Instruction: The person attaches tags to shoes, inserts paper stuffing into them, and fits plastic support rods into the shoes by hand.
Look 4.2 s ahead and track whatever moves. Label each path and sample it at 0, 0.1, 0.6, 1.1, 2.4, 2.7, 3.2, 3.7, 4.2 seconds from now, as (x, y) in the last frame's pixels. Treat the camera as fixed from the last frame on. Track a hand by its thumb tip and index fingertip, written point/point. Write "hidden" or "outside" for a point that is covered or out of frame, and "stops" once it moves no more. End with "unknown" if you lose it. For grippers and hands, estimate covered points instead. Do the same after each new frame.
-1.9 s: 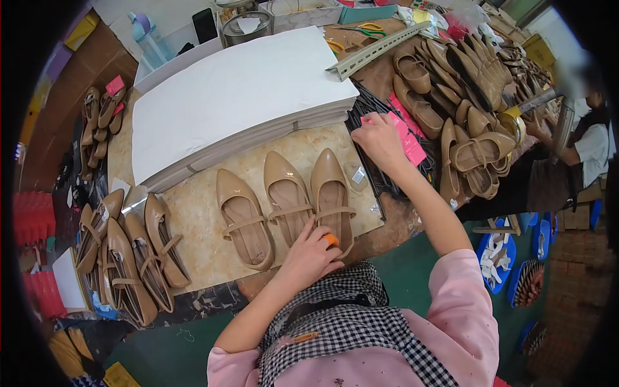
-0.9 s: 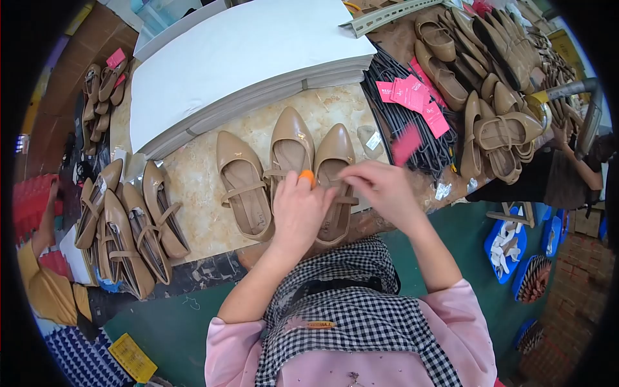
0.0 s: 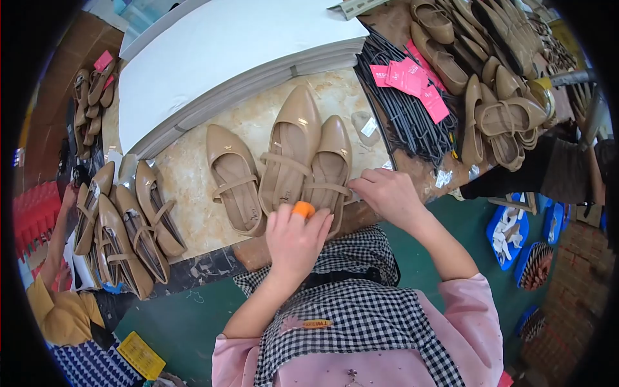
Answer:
tan strap shoe: (329, 174) (329, 173) (334, 175) (333, 187) stops
tan strap shoe: (289, 150) (289, 150) (294, 151) (294, 151) (294, 151) (294, 151) (293, 145) (284, 162) (281, 165)
pink hang tag: (376, 181) (374, 187) (360, 211) (374, 239) (361, 223) stops
left hand: (326, 218)/(324, 206) (335, 211)/(330, 202) (334, 222)/(324, 223) (352, 202)/(355, 194) (362, 213)/(363, 210) (359, 221)/(363, 209) (294, 184)/(285, 186) (284, 196)/(281, 187) (265, 183)/(261, 172)
right hand: (361, 191)/(357, 186) (358, 194)/(354, 189) (373, 196)/(372, 188) (385, 224)/(374, 216) (371, 214)/(371, 209) (395, 177)/(392, 167) (406, 118)/(405, 109) (405, 117)/(402, 109) (375, 68)/(368, 55)

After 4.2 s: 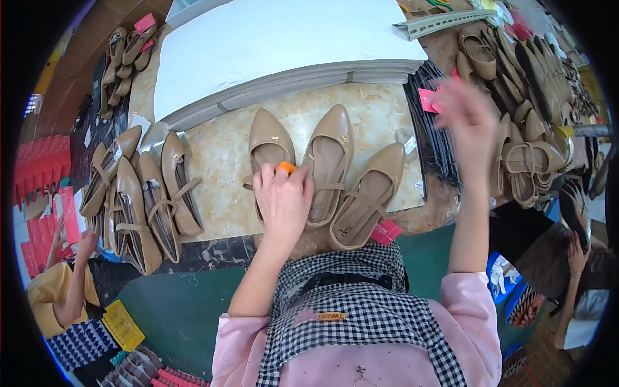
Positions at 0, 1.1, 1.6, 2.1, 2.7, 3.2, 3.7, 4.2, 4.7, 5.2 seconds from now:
pink hang tag: hidden (383, 141) (335, 181) (325, 182) (327, 184) (326, 177) (327, 180) (332, 160) stops
pink hang tag: hidden hidden hidden hidden hidden hidden hidden hidden (465, 97) (462, 115)
left hand: (308, 180)/(305, 168) (312, 161)/(307, 164) (300, 149)/(309, 150) (287, 165)/(286, 149) (297, 149)/(304, 154) (311, 153)/(311, 152) (313, 154)/(312, 152) (321, 181)/(335, 179) outside (269, 179)/(262, 171)
right hand: (443, 98)/(438, 84) (325, 157)/(326, 153) (332, 158)/(324, 155) (324, 158)/(321, 157) (322, 162)/(321, 160) (324, 153)/(321, 150) (324, 153)/(321, 149) (432, 76)/(433, 74) (482, 68)/(475, 67) (478, 85)/(468, 75)

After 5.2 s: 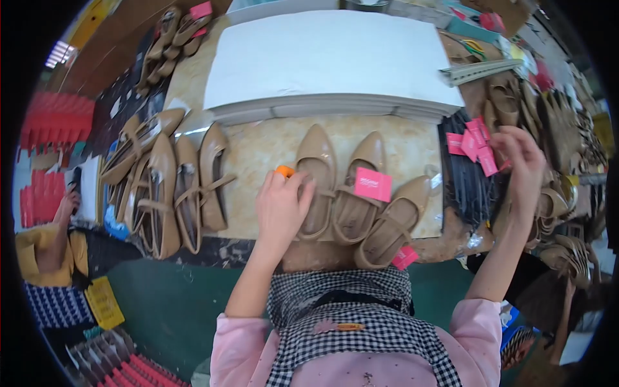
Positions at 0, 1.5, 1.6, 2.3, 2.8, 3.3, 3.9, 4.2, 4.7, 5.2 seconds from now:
tan strap shoe: (394, 223) (394, 223) (394, 223) (394, 223) (394, 223) (394, 223) (394, 223) (394, 223) (394, 223) (396, 203)
tan strap shoe: (315, 181) (315, 181) (315, 181) (315, 181) (315, 181) (304, 192) stops
pink hang tag: (486, 160) (325, 212) (316, 207) (306, 201) (307, 202) (297, 208) (307, 173) stops
white stuffing paper: (329, 60) (329, 60) (329, 60) (329, 60) (329, 60) (329, 60) (332, 61) (385, 104) (392, 221) (390, 194)
left hand: (316, 189)/(310, 181) (267, 182)/(277, 189) (265, 182)/(274, 182) (286, 185)/(286, 182) (286, 184)/(286, 182) (290, 216)/(280, 195) (354, 60)/(347, 33) (423, 167)/(421, 158) (406, 198)/(404, 169) (409, 263)/(412, 232)
right hand: (506, 137)/(499, 127) (302, 200)/(294, 194) (303, 192)/(297, 188) (295, 183)/(294, 181) (293, 182)/(291, 179) (402, 150)/(397, 129) (421, 227)/(426, 202) (456, 217)/(460, 187) (403, 233)/(414, 200) (396, 210)/(396, 181)

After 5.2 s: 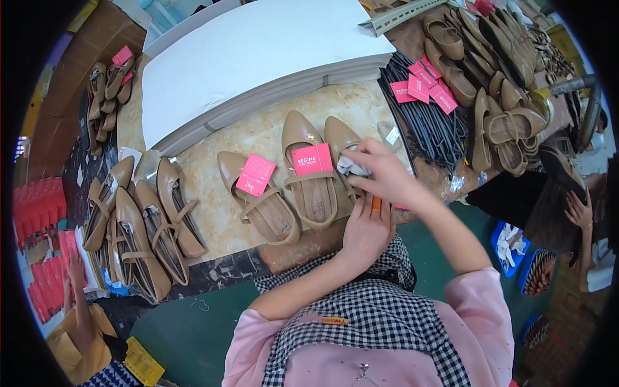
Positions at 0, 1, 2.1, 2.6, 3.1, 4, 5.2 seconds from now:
tan strap shoe: (354, 172) (356, 156) stops
tan strap shoe: (258, 198) (258, 198) (258, 198) (258, 198) (258, 198) (245, 186) (248, 167)
pink hang tag: (312, 160) (312, 160) (321, 180) stops
pink hang tag: (401, 91) (401, 91) (401, 91) (401, 91) (401, 91) (401, 91) (377, 129)
white stuffing paper: (351, 164) hidden (354, 141) stops
white stuffing paper: (261, 60) (380, 191) (296, 156) (300, 153) stops
white stuffing paper: hidden (235, 61) (235, 61) (233, 53) (260, 217) (238, 196) (230, 142)
left hand: (390, 227)/(381, 196) (373, 230)/(369, 221) (359, 224)/(330, 186) (260, 51)/(246, 36) (280, 218)/(267, 193) (302, 229)/(276, 213) (217, 185)/(257, 163)
right hand: (355, 179)/(344, 151) (373, 194)/(360, 164) (297, 151)/(291, 123) (351, 180)/(348, 144) (294, 224)/(280, 175) (252, 196)/(242, 183) (401, 184)/(400, 174)

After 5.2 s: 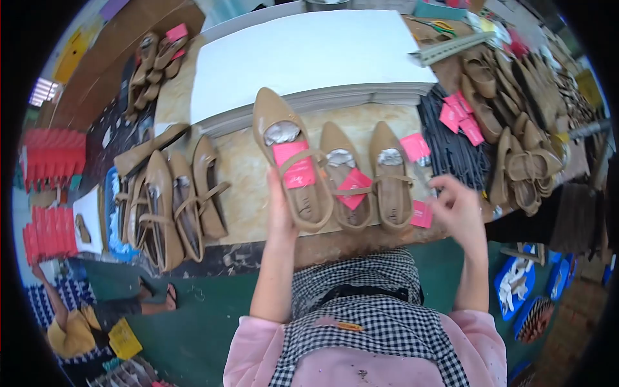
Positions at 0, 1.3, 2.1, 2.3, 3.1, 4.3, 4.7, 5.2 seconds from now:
tan strap shoe: (391, 176) (391, 176) (391, 176) (391, 176) (378, 181) (323, 183) (309, 195) (305, 198)
tan strap shoe: (345, 176) (347, 178) (308, 159) (312, 165) (266, 188) (266, 188) (264, 174) (275, 173)
tan strap shoe: (292, 160) (238, 195) (238, 195) (238, 195) (238, 195) (238, 195) (233, 193) (241, 190)
pink hang tag: (421, 214) (421, 214) (421, 214) (421, 214) (421, 214) hidden (316, 229) (226, 156)
pink hang tag: (353, 189) (354, 189) (321, 178) (324, 179) (271, 181) (271, 181) (269, 182) (277, 178)
pink hang tag: (294, 164) (237, 199) (237, 199) (237, 199) (237, 199) (237, 199) (231, 200) (244, 188)
white stuffing paper: (389, 157) (389, 157) (389, 157) (389, 157) (385, 156) (317, 158) (295, 194) (194, 104)
white stuffing paper: (340, 159) (343, 156) (304, 136) (303, 139) hidden (260, 171) (246, 174) hidden
white stuffing paper: (281, 133) (234, 173) (234, 173) (234, 173) (234, 173) (234, 173) (230, 175) hidden
black plastic support rod: (426, 182) (235, 199) (235, 199) (235, 199) (235, 199) (235, 199) (235, 192) (247, 195)
black plastic support rod: hidden (453, 160) (326, 162) (324, 158) hidden (261, 201) (252, 187) (264, 175)
black plastic support rod: hidden hidden hidden hidden (449, 172) (339, 185) (294, 213) (282, 197)
left hand: (261, 168)/(302, 157) (331, 190)/(330, 170) (287, 189)/(304, 165) (298, 204)/(317, 169) (368, 182)/(364, 160) (296, 218)/(331, 186) (276, 221)/(260, 201) (269, 212)/(265, 202)
right hand: (429, 198)/(430, 189) (453, 161)/(459, 163) (355, 196)/(341, 180) (347, 192)/(342, 175) (455, 161)/(457, 162) (355, 213)/(352, 192) (364, 221)/(355, 208) (346, 145)/(341, 141)

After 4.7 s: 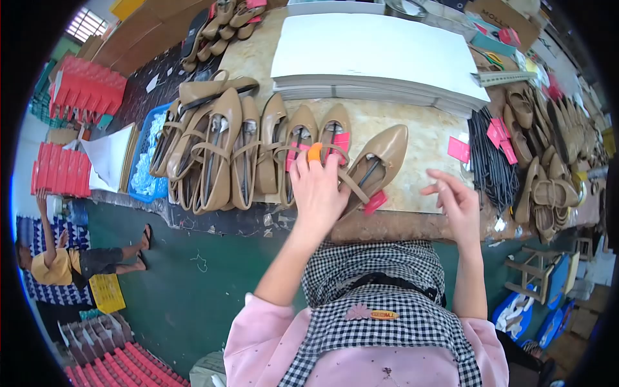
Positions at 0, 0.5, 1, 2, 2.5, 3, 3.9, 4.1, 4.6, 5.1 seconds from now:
tan strap shoe: (372, 169) (363, 174) (238, 32) (232, 48) stops
tan strap shoe: (334, 140) (339, 145) (230, 8) (214, 37) stops
tan strap shoe: (299, 150) (303, 152) (206, 13) (190, 41) stops
pink hang tag: (374, 201) (303, 113) (247, 55) (240, 54) stops
pink hang tag: (339, 148) (342, 149) (230, 9) (211, 44) stops
pink hang tag: (295, 157) (306, 151) (203, 20) (189, 40) stops
white stuffing paper: (372, 158) (289, 52) (233, 0) hidden hidden hidden hidden hidden hidden hidden
black plastic support rod: (295, 153) (305, 159) (253, 106) (186, 42) stops
black plastic support rod: (332, 142) (335, 141) (278, 93) (209, 44) stops
black plastic support rod: (366, 176) (352, 163) (225, 18) hidden hidden hidden hidden hidden hidden hidden
bunch of tan strap shoes: (205, 150) (205, 150) (205, 150) (217, 157) (227, 166) (174, 112) (140, 71) stops
tan strap shoe: (217, 89) (217, 89) (217, 89) (234, 105) (235, 108) (222, 92) (203, 69) (208, 74) (188, 75) (117, 49)
pair of tan strap shoes: (259, 147) (259, 147) (259, 147) (259, 147) (259, 147) (259, 147) (259, 147) (189, 142) (169, 145) (107, 56)
left hand: (344, 182)/(336, 157) (335, 174)/(334, 163) (215, 17)/(215, 12) (167, 142)/(173, 144) (171, 156)/(188, 157) (116, 111)/(137, 109) (191, 83)/(196, 65) (196, 81)/(204, 67) (181, 79)/(182, 69) (100, 94)/(100, 92)
right hand: (434, 191)/(426, 180) (423, 128)/(416, 125) (407, 110)/(402, 111) (282, 148)/(280, 166) (274, 163)/(267, 174) (181, 81)/(186, 94) (201, 150)/(224, 143) (165, 159)/(182, 140) (162, 149)/(185, 140) (140, 81)/(141, 73)

